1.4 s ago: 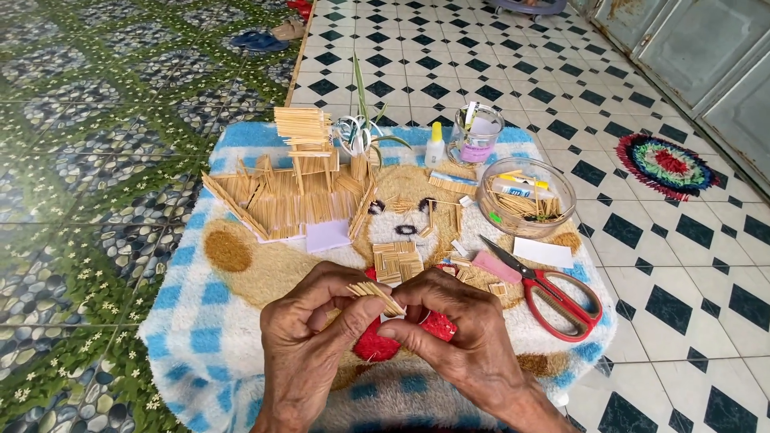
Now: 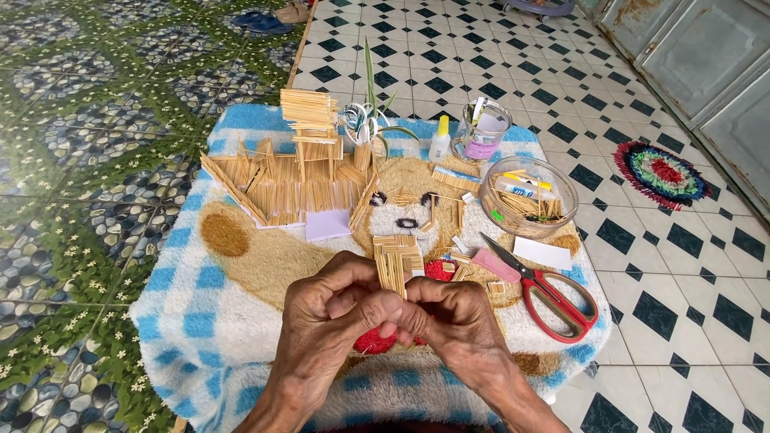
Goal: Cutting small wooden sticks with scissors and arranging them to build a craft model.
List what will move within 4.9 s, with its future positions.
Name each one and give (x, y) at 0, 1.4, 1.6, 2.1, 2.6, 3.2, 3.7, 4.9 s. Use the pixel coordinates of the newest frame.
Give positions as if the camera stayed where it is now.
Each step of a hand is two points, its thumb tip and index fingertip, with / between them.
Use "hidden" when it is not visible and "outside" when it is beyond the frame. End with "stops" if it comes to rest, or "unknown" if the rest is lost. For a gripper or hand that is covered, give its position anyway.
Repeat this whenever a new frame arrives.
small wooden stick panel with white paper backing: (392, 274) (388, 300) (394, 305) (398, 302) (401, 308) (376, 283) (374, 276) (406, 282)
left hand: (391, 307)/(389, 290) (388, 301)/(392, 290) (404, 309)/(408, 298) (397, 316)/(402, 300) (408, 315)/(412, 305) (378, 291)/(378, 276) (376, 291)/(375, 278) (408, 315)/(410, 307)
right hand: (391, 315)/(387, 321) (417, 309)/(408, 297) (419, 310)/(416, 304) (437, 312)/(430, 304) (428, 313)/(418, 313) (393, 310)/(393, 316) (384, 312)/(377, 335) (420, 299)/(414, 265)

